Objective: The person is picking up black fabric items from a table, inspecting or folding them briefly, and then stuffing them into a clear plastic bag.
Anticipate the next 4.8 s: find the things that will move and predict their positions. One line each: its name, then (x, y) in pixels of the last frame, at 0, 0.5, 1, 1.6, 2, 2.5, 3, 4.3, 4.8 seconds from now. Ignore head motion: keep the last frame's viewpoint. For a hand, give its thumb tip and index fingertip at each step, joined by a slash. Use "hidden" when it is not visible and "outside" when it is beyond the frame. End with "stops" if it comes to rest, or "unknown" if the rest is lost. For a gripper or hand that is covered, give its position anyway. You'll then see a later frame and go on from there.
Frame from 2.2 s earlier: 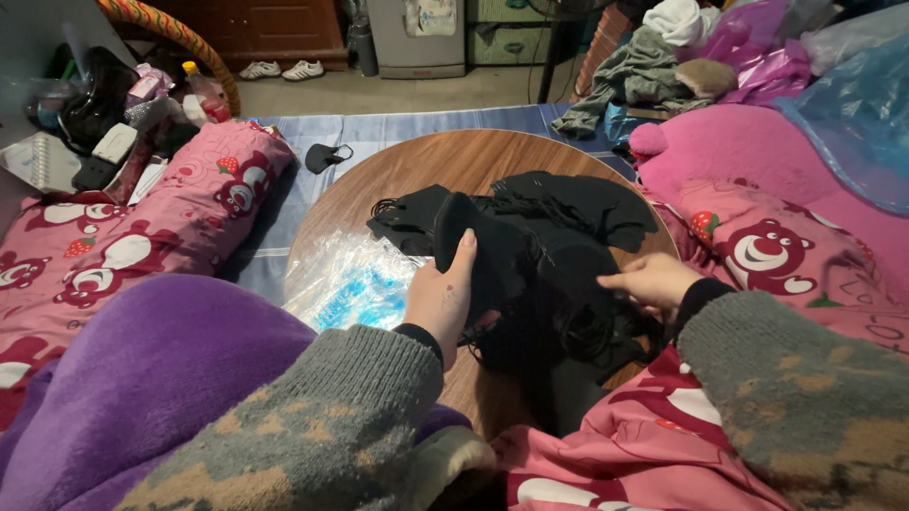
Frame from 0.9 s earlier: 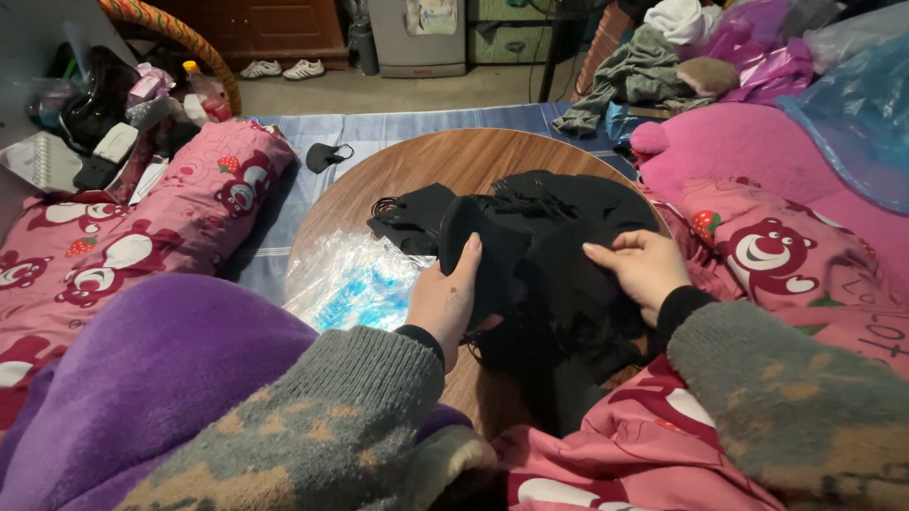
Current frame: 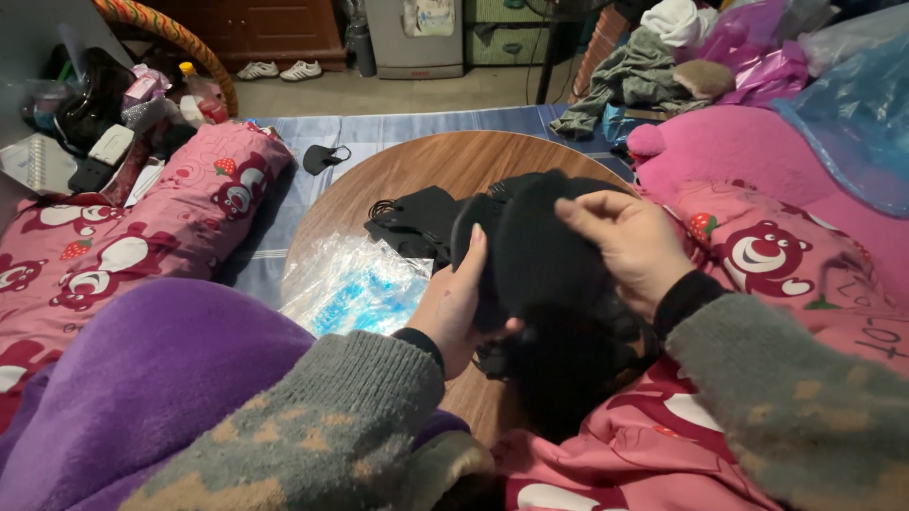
stack of black face masks: (480, 267) (505, 273) (522, 272) (514, 265) (515, 284) (487, 246) (522, 270) (559, 249) (547, 305)
black face mask: (547, 248) (527, 266) (525, 272) hidden hidden hidden hidden hidden hidden
clear plastic bag: (355, 291) (355, 291) (355, 291) (355, 291) (355, 291) (355, 291) (355, 291) (370, 292) (426, 316)
left hand: (493, 220)/(511, 260) (462, 187)/(520, 245) (536, 255)/(535, 271) (546, 279)/(526, 291) (535, 272)/(524, 309) (478, 205)/(481, 241) (540, 239)/(530, 271) (432, 312)/(413, 309) (425, 278)/(420, 270)
right hand: (558, 202)/(569, 207) (527, 235)/(542, 230) (527, 233)/(543, 220) (506, 239)/(513, 176) (494, 265)/(488, 226) (563, 255)/(559, 216) (541, 242)/(525, 239) (566, 219)/(560, 230) (536, 256)/(527, 278)

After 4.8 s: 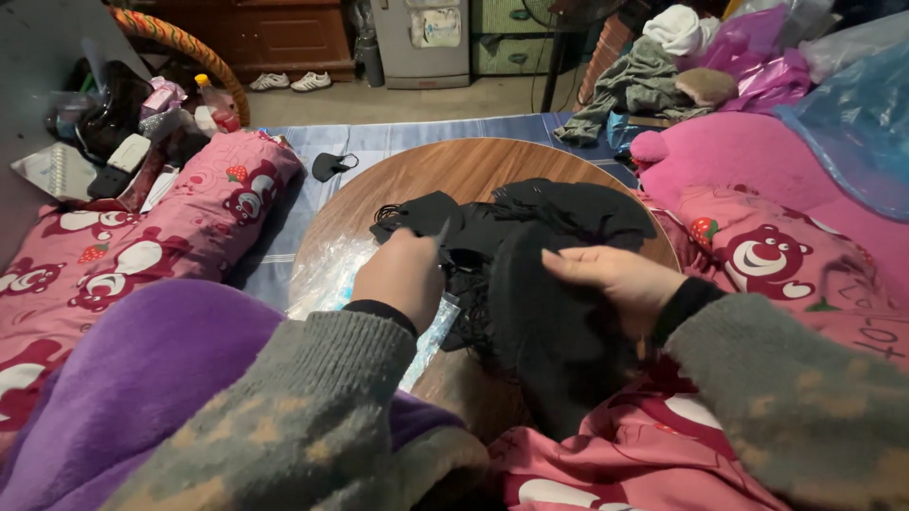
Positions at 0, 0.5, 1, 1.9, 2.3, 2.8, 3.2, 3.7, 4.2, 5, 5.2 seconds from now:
stack of black face masks: (547, 305) (512, 286) (550, 257) (573, 288) (527, 259) (518, 276) (517, 283) (526, 291) (546, 278) (539, 267) (533, 252)
clear plastic bag: (429, 315) (494, 226) (479, 251) (485, 234) (488, 214) (508, 218) (505, 235) (492, 224) (484, 210) (503, 211) (500, 204)
left hand: (429, 279)/(424, 272) (511, 291)/(500, 276) (462, 232)/(483, 265) (422, 193)/(446, 196) (477, 225)/(489, 233) (491, 236)/(506, 240) (494, 236)/(505, 241) (493, 225)/(507, 212) (514, 261)/(529, 221) (516, 262)/(526, 232) (517, 257)/(530, 222)
right hand: (536, 256)/(527, 279) (513, 238)/(505, 270) (551, 213)/(535, 236) (565, 256)/(563, 270) (529, 255)/(521, 234) (523, 279)/(520, 266) (523, 286)/(520, 277) (521, 247)/(519, 262) (540, 227)/(527, 245) (544, 238)/(524, 250) (562, 231)/(543, 243)

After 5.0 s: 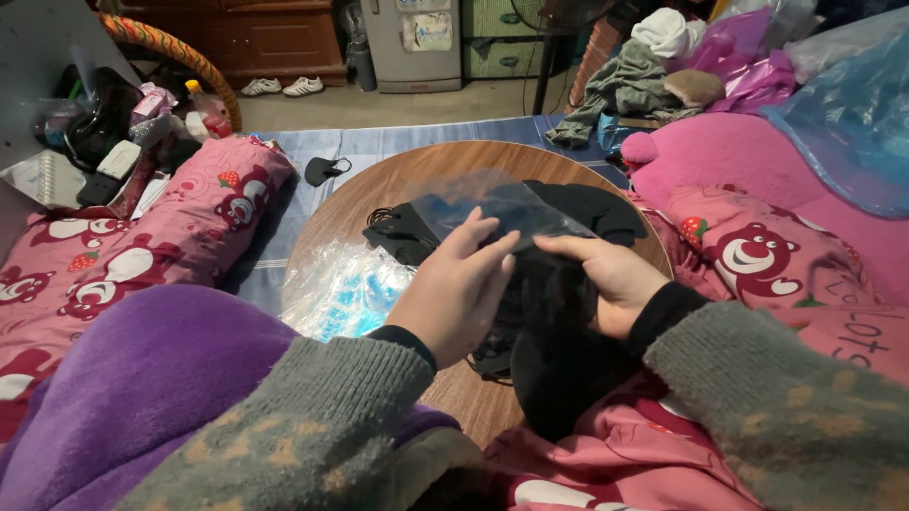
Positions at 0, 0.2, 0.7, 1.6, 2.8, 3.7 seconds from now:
stack of black face masks: (533, 270) (526, 255) (513, 238) (502, 267) (433, 220) (528, 271)
clear plastic bag: (494, 216) (491, 209) (506, 221) (514, 255) (433, 220) (522, 256)
left hand: (508, 265)/(518, 236) (509, 261)/(522, 226) (566, 291)/(575, 258) (593, 324)/(601, 313) (410, 207)/(428, 224) (530, 269)/(509, 272)
right hand: (536, 242)/(517, 253) (554, 234)/(536, 246) (532, 237)/(525, 247) (554, 259)/(536, 267) (572, 228)/(554, 221) (534, 251)/(533, 246)

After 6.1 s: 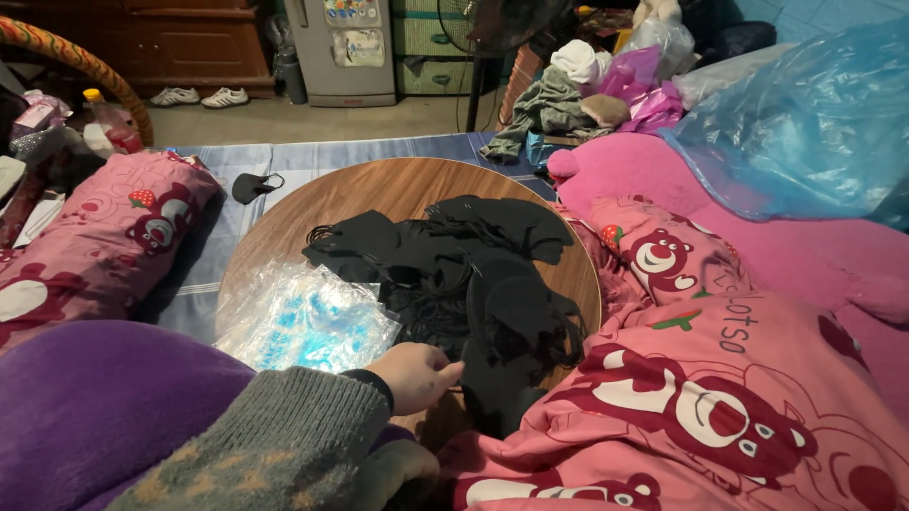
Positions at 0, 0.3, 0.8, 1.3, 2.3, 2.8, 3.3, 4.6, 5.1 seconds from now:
black face mask: (518, 301) (518, 301) (518, 301) (518, 301) (516, 294) (477, 315) (450, 296) (429, 298) (431, 296)
left hand: (465, 364)/(448, 379) (464, 368)/(449, 382) (467, 371)/(449, 387) (466, 367)/(444, 398) (471, 359)/(448, 384) (482, 273)/(482, 301) (423, 264)/(426, 281) (432, 262)/(436, 284) (432, 263)/(438, 286)

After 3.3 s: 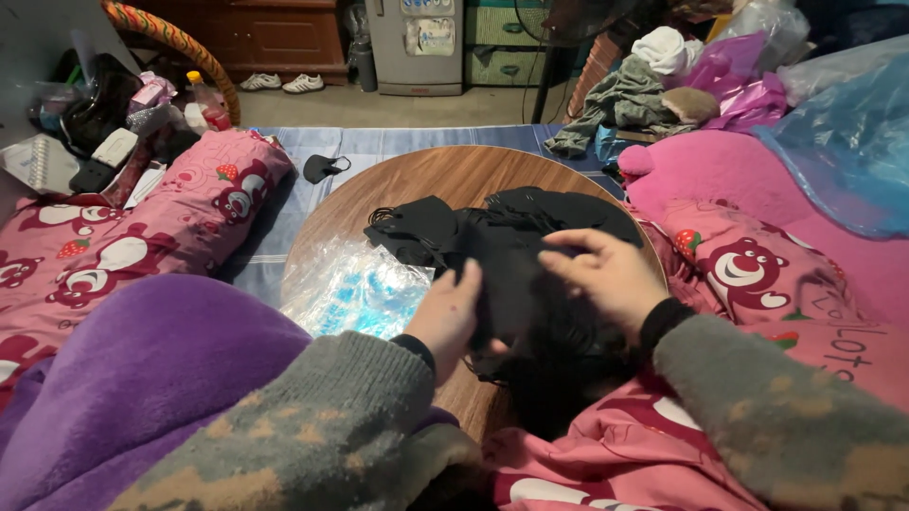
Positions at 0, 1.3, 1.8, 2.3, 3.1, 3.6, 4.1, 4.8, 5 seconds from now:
black face mask: (504, 291) (484, 290) (486, 289) (487, 290) (494, 303) (511, 308) (511, 309) (504, 299) (469, 271)
black face mask: hidden (555, 286) (560, 285) (579, 285) (529, 299) (525, 305) (525, 305) (510, 299) (474, 271)
left hand: (478, 255)/(479, 273) (490, 254)/(490, 277) (489, 255)/(491, 280) (475, 260)/(479, 285) (483, 237)/(514, 281) (536, 278)/(535, 300) (528, 282)/(532, 303) (504, 271)/(511, 289) (457, 254)/(464, 271)
right hand: (547, 258)/(552, 246) (568, 274)/(587, 280) (585, 268)/(599, 276) (606, 238)/(622, 245) (537, 251)/(530, 248) (529, 260)/(529, 248) (527, 259)/(529, 250) (523, 287)/(522, 259) (547, 280)/(551, 256)

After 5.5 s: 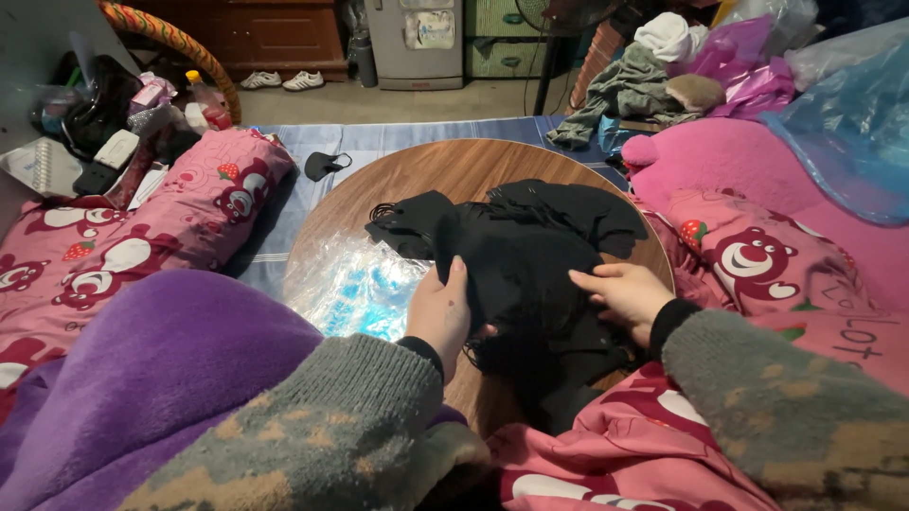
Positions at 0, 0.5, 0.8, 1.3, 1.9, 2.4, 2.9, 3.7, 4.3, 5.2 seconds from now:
black face mask: (473, 273) (476, 278) (476, 278) (478, 280) (485, 279) (496, 286) (511, 289) (496, 275) (475, 271) (477, 278)
black face mask: (554, 280) (552, 280) (555, 276) (555, 277) (570, 215) (527, 280) (519, 288) (500, 275) (478, 272) (482, 278)
left hand: (457, 255)/(469, 269) (458, 258)/(470, 275) (459, 258)/(473, 278) (462, 261)/(474, 282) (478, 256)/(485, 275) (470, 214)/(510, 265) (520, 263)/(527, 283) (501, 248)/(500, 273) (460, 252)/(467, 275) (478, 255)/(479, 278)
right hand: (568, 273)/(596, 274) (571, 277)/(593, 278) (574, 273)/(593, 271) (574, 273)/(596, 273) (600, 195)/(610, 191) (538, 253)/(535, 225) (529, 264)/(525, 234) (534, 280)/(531, 242) (570, 265)/(599, 267) (572, 259)/(584, 269)

